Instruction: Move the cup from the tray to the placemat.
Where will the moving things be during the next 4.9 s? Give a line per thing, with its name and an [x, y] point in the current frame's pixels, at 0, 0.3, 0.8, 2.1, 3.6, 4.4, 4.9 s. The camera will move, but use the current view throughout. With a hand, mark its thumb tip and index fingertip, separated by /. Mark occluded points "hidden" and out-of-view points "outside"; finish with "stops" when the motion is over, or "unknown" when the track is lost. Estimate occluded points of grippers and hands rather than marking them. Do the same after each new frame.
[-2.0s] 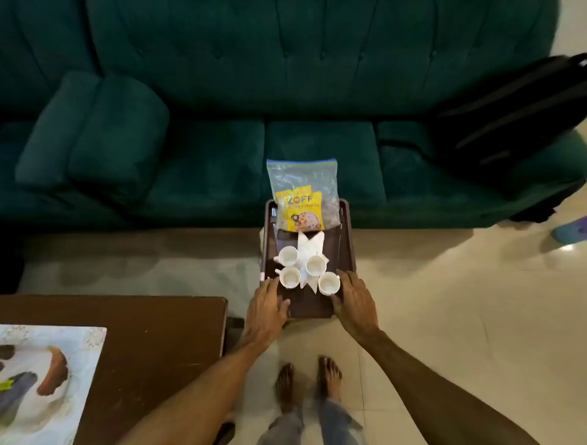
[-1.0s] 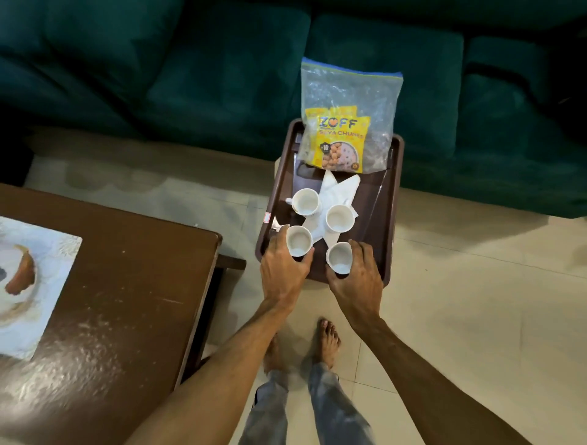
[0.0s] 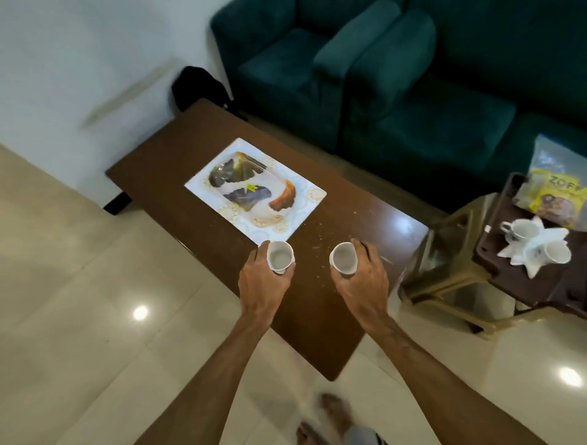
white cup: [280, 256] [225, 223] [224, 185] [245, 168] stops
white cup: [344, 258] [283, 224] [260, 197] [263, 180] stops
white cup: [522, 230] [522, 230] [522, 230] [522, 230] [522, 230] [523, 234] [441, 244]
white cup: [556, 252] [556, 252] [556, 252] [556, 252] [556, 252] [554, 250] [489, 254]
left hand: [299, 261]/[273, 242] [241, 230]/[220, 214] [232, 193]/[221, 175] [261, 186]/[259, 170] [548, 259]/[544, 229] [534, 246]/[532, 226] [450, 257]/[451, 230]
right hand: [328, 271]/[352, 244] [269, 234]/[289, 209] [247, 204]/[267, 186] [278, 192]/[296, 185] [575, 278]/outside [547, 254]/[564, 239] [480, 263]/[500, 242]

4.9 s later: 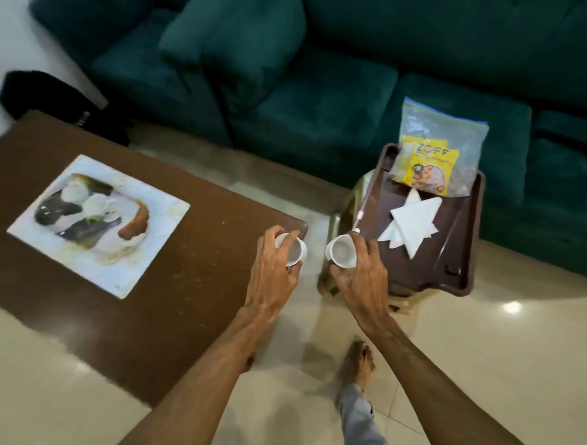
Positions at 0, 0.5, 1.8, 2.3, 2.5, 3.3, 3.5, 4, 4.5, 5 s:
white cup: [75, 192] [75, 192] [75, 192] [75, 192] [75, 192] [89, 184] [86, 184] [91, 186] stops
white cup: [96, 206] [96, 206] [96, 206] [96, 206] [96, 206] [108, 196] [111, 195] stops
white cup: [291, 250] [50, 338] [59, 216] [62, 215] [48, 210] stops
white cup: [342, 251] [128, 317] [85, 227] [87, 227] [77, 224] stops
left hand: [300, 265]/[295, 233] [68, 351]/[48, 313] [58, 229]/[57, 204] [61, 228]/[62, 202] [49, 211]/[50, 189] [86, 188]/[86, 170] [86, 188]/[80, 166] [87, 192]/[80, 175] [86, 192]/[78, 176] [50, 206]/[51, 188]
right hand: [332, 266]/[350, 235] [106, 341]/[125, 297] [64, 228]/[89, 212] [60, 226]/[90, 215] [57, 216]/[86, 210] [90, 195]/[117, 188] [93, 192]/[121, 186] [92, 192]/[121, 187] [92, 193]/[120, 185] [66, 213]/[100, 205]

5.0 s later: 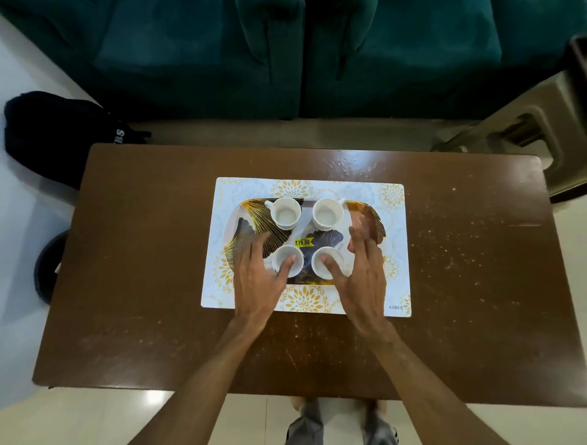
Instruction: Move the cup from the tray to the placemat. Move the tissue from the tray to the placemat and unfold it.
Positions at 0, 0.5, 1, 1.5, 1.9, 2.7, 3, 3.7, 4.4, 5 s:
left hand: [295, 255]/[267, 233] [299, 278]/[275, 249] [298, 278]/[272, 255] [296, 279]/[271, 259] [297, 279]/[272, 260] [311, 294]/[284, 269] [462, 315]/[436, 279] outside outside outside
right hand: [324, 253]/[352, 227] [312, 279]/[340, 257] [318, 279]/[338, 253] [316, 277]/[345, 259] [315, 277]/[343, 262] [355, 290]/[382, 265] [512, 314]/[532, 279] outside outside outside

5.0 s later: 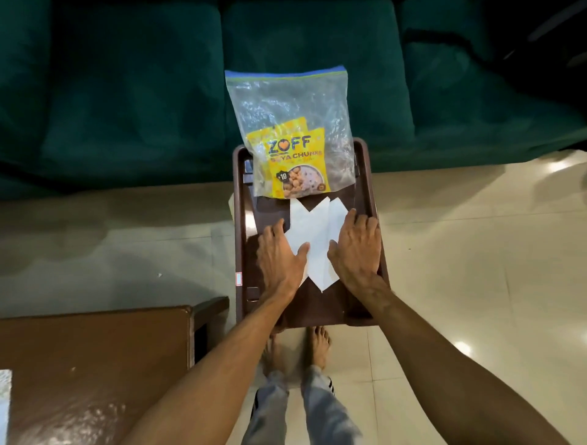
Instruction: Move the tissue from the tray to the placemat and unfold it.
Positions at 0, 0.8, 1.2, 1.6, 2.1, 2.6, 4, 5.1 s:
folded white tissue: [325, 237] [309, 234] [309, 240] [290, 279] outside outside outside outside
folded white tissue: [297, 225] [296, 225] [293, 231] [268, 266] outside outside outside outside
left hand: [308, 242]/[281, 222] [313, 233]/[292, 227] [297, 247]/[291, 238] [276, 288]/[266, 274] outside outside outside outside
right hand: [334, 241]/[356, 216] [307, 244]/[331, 225] [302, 250]/[322, 233] [284, 297]/[294, 278] outside outside outside outside

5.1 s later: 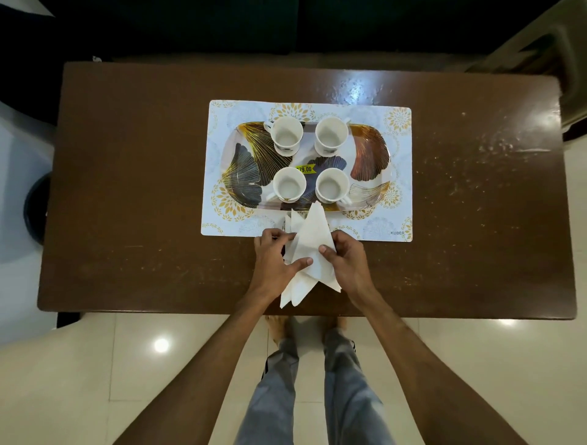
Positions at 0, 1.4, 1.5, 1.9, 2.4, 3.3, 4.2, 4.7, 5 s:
folded white tissue: [316, 243] [329, 242] [330, 240] [365, 233] [405, 190] [402, 178] [396, 177] [401, 173] [401, 173]
folded white tissue: [295, 275] [303, 279] [304, 279] [312, 266] [314, 253] [314, 253] [314, 253] [308, 252] [303, 255]
left hand: [311, 257]/[294, 233] [318, 245]/[316, 245] [318, 245]/[318, 245] [325, 253]/[320, 241] [328, 253]/[318, 237] [329, 249]/[322, 233] [325, 250]/[318, 235] [303, 260]/[289, 246] [292, 260]/[282, 251]
right hand: [322, 246]/[321, 240] [354, 239]/[348, 238] [349, 246]/[346, 240] [368, 237]/[377, 225] [413, 191]/[421, 182] [406, 172]/[427, 158] [392, 185]/[397, 169] [327, 249]/[331, 237] [312, 258]/[318, 239]

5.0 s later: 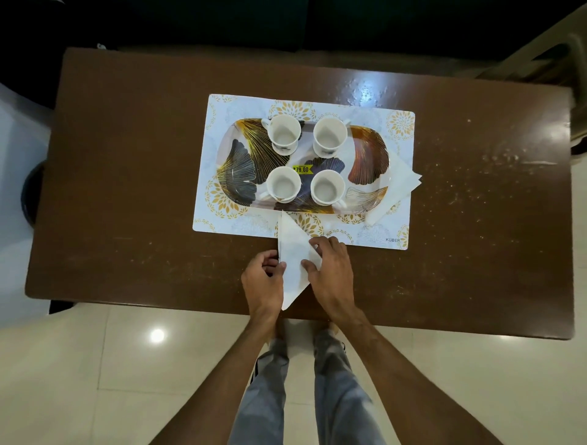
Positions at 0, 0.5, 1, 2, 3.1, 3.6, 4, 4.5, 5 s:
folded white tissue: [295, 257] [296, 258] [251, 250] [214, 220] [206, 155] [205, 159] stops
left hand: [283, 261]/[274, 252] [282, 263]/[279, 255] [240, 259]/[236, 238] [191, 223]/[197, 216] [202, 159]/[190, 134] [207, 170]/[199, 145] [207, 185]/[197, 161] [380, 185]/[380, 157] outside
right hand: [303, 260]/[311, 241] [302, 260]/[310, 226] [265, 245]/[262, 236] [234, 224]/[234, 217] [210, 218]/[204, 179] [217, 220]/[211, 184] [231, 215]/[223, 191] [459, 194]/[472, 153] outside

